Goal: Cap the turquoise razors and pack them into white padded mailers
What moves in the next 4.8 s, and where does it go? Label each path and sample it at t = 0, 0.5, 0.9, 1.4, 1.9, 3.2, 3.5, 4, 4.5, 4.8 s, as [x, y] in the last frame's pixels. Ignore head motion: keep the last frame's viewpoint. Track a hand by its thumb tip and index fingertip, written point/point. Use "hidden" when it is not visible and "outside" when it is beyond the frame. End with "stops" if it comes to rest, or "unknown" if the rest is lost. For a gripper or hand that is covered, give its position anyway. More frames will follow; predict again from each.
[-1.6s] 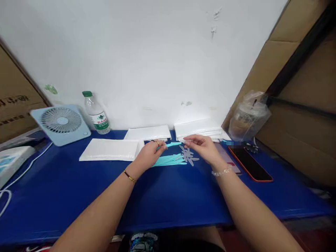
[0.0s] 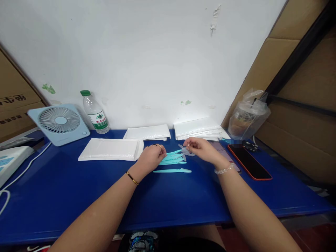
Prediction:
left hand: [165, 154]/[165, 156] [165, 153]/[164, 155] [167, 153]/[166, 155] [172, 165]/[170, 164] [164, 156]/[164, 157] [167, 161]/[165, 163] [166, 153]/[164, 155] [166, 152]/[164, 155] [170, 164]/[168, 167] [169, 163]/[169, 165]
right hand: [187, 148]/[184, 148] [187, 145]/[186, 146] [183, 146]/[184, 150] [185, 154]/[187, 156] [188, 153]/[187, 154] [195, 155]/[193, 155] [191, 147]/[190, 147] [188, 141]/[191, 146] [189, 151]/[188, 150] [189, 152]/[188, 153]

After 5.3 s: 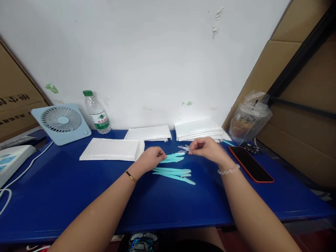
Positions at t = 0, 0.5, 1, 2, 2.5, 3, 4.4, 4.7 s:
left hand: [166, 157]/[164, 160] [168, 157]/[165, 160] [165, 161]/[164, 160] [162, 150]/[162, 152] [166, 160]/[167, 161] [169, 163]/[168, 162] [169, 161]/[168, 162] [166, 158]/[165, 159]
right hand: [189, 153]/[192, 151] [185, 159]/[186, 158] [185, 152]/[183, 154] [188, 148]/[186, 146] [190, 151]/[188, 151] [192, 156]/[191, 154] [181, 157]/[180, 158] [183, 149]/[182, 150]

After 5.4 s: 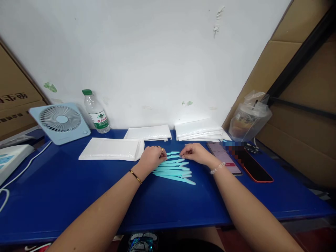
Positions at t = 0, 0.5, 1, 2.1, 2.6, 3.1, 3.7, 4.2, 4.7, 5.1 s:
white padded mailer: [111, 149] [111, 149] [111, 149] [111, 149] [110, 150] [111, 150] [131, 152] [139, 151] [142, 141] [129, 139]
bunch of turquoise razors: [173, 169] [173, 169] [173, 169] [173, 166] [170, 153] [169, 152] [170, 148] [169, 146] [148, 128] hidden
left hand: [166, 158]/[165, 159] [165, 152]/[165, 151] [164, 154]/[164, 155] [166, 171]/[167, 167] [123, 164]/[130, 133] [121, 161]/[132, 139] [145, 157]/[154, 143] [157, 157]/[163, 140] [153, 143]/[145, 117] [138, 135]/[129, 110]
right hand: [183, 157]/[180, 156] [195, 143]/[192, 143] [183, 154]/[183, 153] [179, 170]/[175, 165] [179, 157]/[181, 157] [178, 157]/[181, 157] [181, 153]/[181, 152] [178, 141]/[175, 141] [152, 121]/[150, 124] [150, 125]/[140, 119]

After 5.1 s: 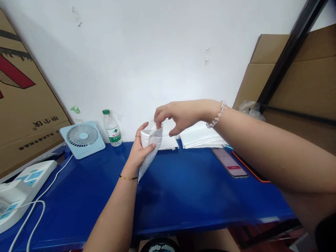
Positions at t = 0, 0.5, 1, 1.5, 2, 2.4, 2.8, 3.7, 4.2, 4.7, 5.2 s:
white padded mailer: [149, 148] [166, 152] [156, 130] [161, 136] stops
white padded mailer: [201, 134] [201, 134] [201, 134] [201, 135] [190, 135] [151, 149] [152, 142] [122, 139] [121, 139] [115, 152] [124, 158]
bunch of turquoise razors: hidden hidden hidden hidden hidden hidden [181, 162] [182, 155] [179, 161] [176, 164] [181, 164]
left hand: [157, 144]/[148, 124] [159, 138]/[159, 133] [144, 137]/[135, 130] [159, 146]/[158, 146] [167, 143]/[181, 147] [141, 138]/[149, 139] [156, 137]/[153, 133] [128, 137]/[127, 130] [127, 136]/[129, 128] [116, 144]/[101, 140] [175, 160]/[171, 149]
right hand: [168, 135]/[160, 131] [158, 123]/[158, 120] [173, 128]/[173, 134] [213, 130]/[218, 126] [207, 134]/[203, 132] [180, 167]/[174, 167] [182, 151]/[175, 152] [191, 145]/[193, 155] [187, 151]/[188, 155] [182, 160]/[178, 155] [190, 159]/[185, 150]

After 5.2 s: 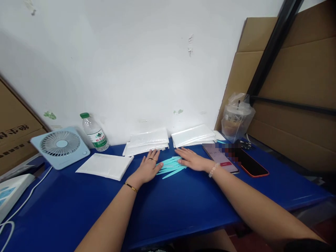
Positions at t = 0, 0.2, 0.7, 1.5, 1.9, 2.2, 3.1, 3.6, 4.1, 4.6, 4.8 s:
bunch of turquoise razors: [170, 167] [173, 169] [176, 175] stops
left hand: [162, 163]/[159, 151] [171, 168]/[169, 155] [160, 161]/[159, 161] [167, 167]/[163, 167] [166, 163]/[163, 163] [167, 167]/[163, 169] [167, 169]/[163, 170] [171, 175]/[168, 174] [171, 168]/[167, 165] [167, 162]/[164, 167] [163, 160]/[160, 167]
right hand: [178, 161]/[174, 150] [174, 172]/[171, 156] [174, 163]/[176, 162] [182, 167]/[183, 165] [184, 165]/[184, 162] [184, 166]/[185, 165] [180, 168]/[183, 167] [179, 176]/[181, 173] [187, 172]/[185, 168] [184, 165]/[184, 163] [185, 164]/[185, 161]

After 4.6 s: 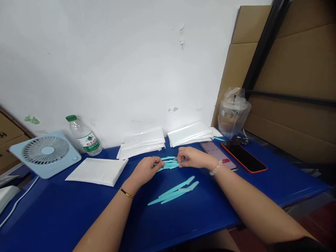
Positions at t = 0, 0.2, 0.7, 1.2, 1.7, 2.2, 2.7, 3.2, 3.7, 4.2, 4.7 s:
left hand: [164, 163]/[160, 168] [159, 162]/[156, 169] [171, 176]/[166, 176] [162, 173]/[160, 173] [173, 193]/[170, 188] [169, 183]/[165, 184] [172, 173]/[170, 173] [162, 160]/[162, 167] [159, 158]/[161, 161] [159, 157]/[162, 161] [163, 161]/[165, 166]
right hand: [181, 166]/[182, 164] [182, 164]/[182, 161] [186, 177]/[187, 175] [184, 167]/[185, 166] [183, 186]/[185, 186] [181, 179]/[183, 178] [192, 188]/[191, 184] [183, 151]/[181, 151] [180, 148]/[181, 152] [179, 150]/[180, 155] [176, 157]/[179, 162]

